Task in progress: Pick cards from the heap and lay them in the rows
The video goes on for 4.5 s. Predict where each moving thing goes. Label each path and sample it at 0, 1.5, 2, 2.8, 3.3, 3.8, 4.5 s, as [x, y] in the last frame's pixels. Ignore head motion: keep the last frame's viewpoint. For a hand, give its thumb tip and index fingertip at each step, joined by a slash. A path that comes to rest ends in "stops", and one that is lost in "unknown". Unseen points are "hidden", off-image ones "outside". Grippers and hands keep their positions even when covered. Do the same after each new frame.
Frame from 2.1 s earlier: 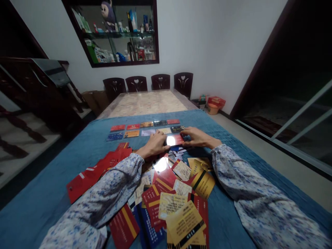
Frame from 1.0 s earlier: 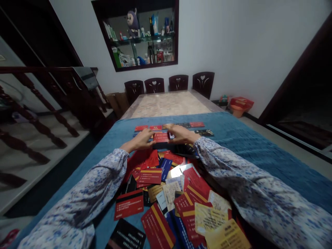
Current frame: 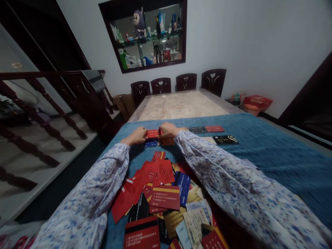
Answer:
left hand: [146, 138]/[148, 135] [144, 137]/[145, 136] [143, 138]/[145, 136] [144, 135]/[146, 130] [156, 132]/[155, 136] [176, 140]/[176, 144] [206, 150]/[206, 154]
right hand: [159, 138]/[160, 134] [157, 135]/[157, 132] [157, 136]/[157, 132] [160, 131]/[158, 129] [172, 129]/[171, 130] [195, 135]/[194, 136] [234, 149]/[231, 151]

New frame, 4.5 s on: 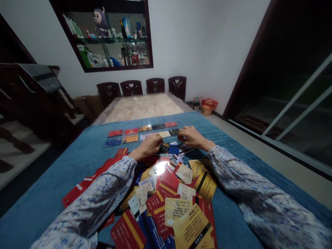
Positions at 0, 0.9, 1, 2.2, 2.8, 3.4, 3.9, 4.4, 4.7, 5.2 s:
pale lavender card: [184, 147] [188, 149] [190, 149] [187, 145] [186, 143] [185, 141] [185, 140] [185, 141] [183, 141] [163, 138]
left hand: [160, 142]/[161, 146] [184, 155]/[183, 153] [185, 155]/[185, 152] [179, 142]/[182, 145] [176, 146]/[182, 139] [177, 144]/[181, 137] [177, 147]/[179, 139] [178, 147]/[177, 142] [175, 146]/[175, 141] [155, 145]/[156, 138]
right hand: [180, 139]/[179, 141] [189, 154]/[184, 148] [191, 154]/[186, 148] [191, 144]/[190, 147] [193, 143]/[186, 137] [192, 146]/[187, 135] [191, 145]/[187, 135] [191, 147]/[188, 138] [189, 146]/[186, 139] [170, 144]/[170, 139]

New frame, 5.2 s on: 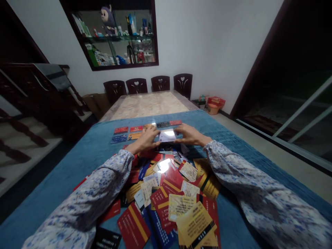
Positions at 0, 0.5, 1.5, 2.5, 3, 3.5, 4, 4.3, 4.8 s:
pale lavender card: [167, 136] [150, 133] stops
left hand: [159, 142]/[161, 136] [146, 139]/[148, 132] [147, 139]/[145, 137] [145, 139]/[146, 138] [145, 139]/[145, 138] [146, 138]/[147, 136] [154, 141]/[156, 139] [156, 143]/[157, 143] [160, 144]/[161, 145]
right hand: [174, 142]/[175, 137] [160, 138]/[160, 132] [157, 139]/[158, 134] [159, 138]/[159, 135] [159, 138]/[160, 134] [166, 132]/[166, 129] [173, 136]/[172, 134] [169, 141]/[168, 138] [167, 144]/[166, 142]

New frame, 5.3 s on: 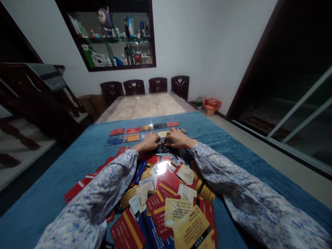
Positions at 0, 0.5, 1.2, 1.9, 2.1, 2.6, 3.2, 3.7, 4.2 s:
black card with white text: [162, 147] [164, 146] [163, 145] [164, 146] [164, 145] [163, 142] [162, 138] stops
left hand: [160, 144]/[160, 145] [163, 138]/[162, 141] [158, 144]/[160, 142] [157, 150]/[160, 150] [157, 149]/[159, 150] [156, 142]/[157, 146] [155, 140]/[159, 136] [155, 145]/[160, 135] [157, 144]/[160, 134]
right hand: [166, 146]/[165, 144] [169, 144]/[169, 141] [166, 151]/[167, 144] [169, 151]/[169, 147] [169, 148]/[169, 147] [169, 141]/[169, 143] [172, 139]/[167, 134] [172, 141]/[167, 133] [172, 141]/[167, 130]

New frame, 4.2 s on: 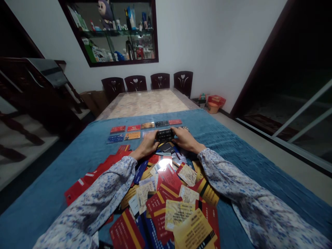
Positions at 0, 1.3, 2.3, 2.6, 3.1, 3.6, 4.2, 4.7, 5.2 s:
black card with white text: [164, 135] [162, 126] stops
left hand: [158, 143]/[161, 132] [155, 133]/[158, 127] [156, 128]/[157, 126] [156, 128]/[156, 127] [156, 128]/[156, 127] [156, 128]/[156, 124] [160, 137]/[161, 134] [163, 147]/[162, 146] [163, 148]/[163, 148]
right hand: [173, 139]/[169, 128] [170, 131]/[168, 126] [168, 126]/[166, 124] [168, 126]/[166, 124] [169, 127]/[166, 125] [168, 125]/[164, 121] [171, 133]/[167, 132] [174, 150]/[167, 143] [173, 153]/[163, 146]

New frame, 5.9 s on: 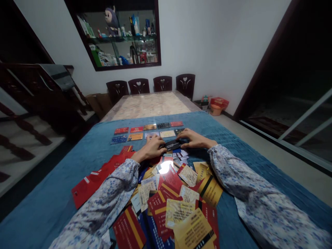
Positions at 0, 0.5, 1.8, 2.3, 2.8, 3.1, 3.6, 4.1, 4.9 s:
black card with gold stripe: [172, 145] [171, 144] [170, 137] [168, 139] stops
left hand: [166, 149]/[166, 148] [165, 146]/[166, 147] [163, 142]/[166, 142] [165, 142]/[167, 141] [160, 141]/[163, 138] [160, 144]/[163, 138] [163, 146]/[164, 138] stops
right hand: [180, 148]/[174, 142] [177, 143]/[175, 142] [176, 134]/[174, 134] [171, 139]/[169, 138] [174, 139]/[171, 136] [175, 144]/[171, 136] [177, 145]/[171, 135] [177, 144]/[173, 136] [178, 145]/[174, 139]

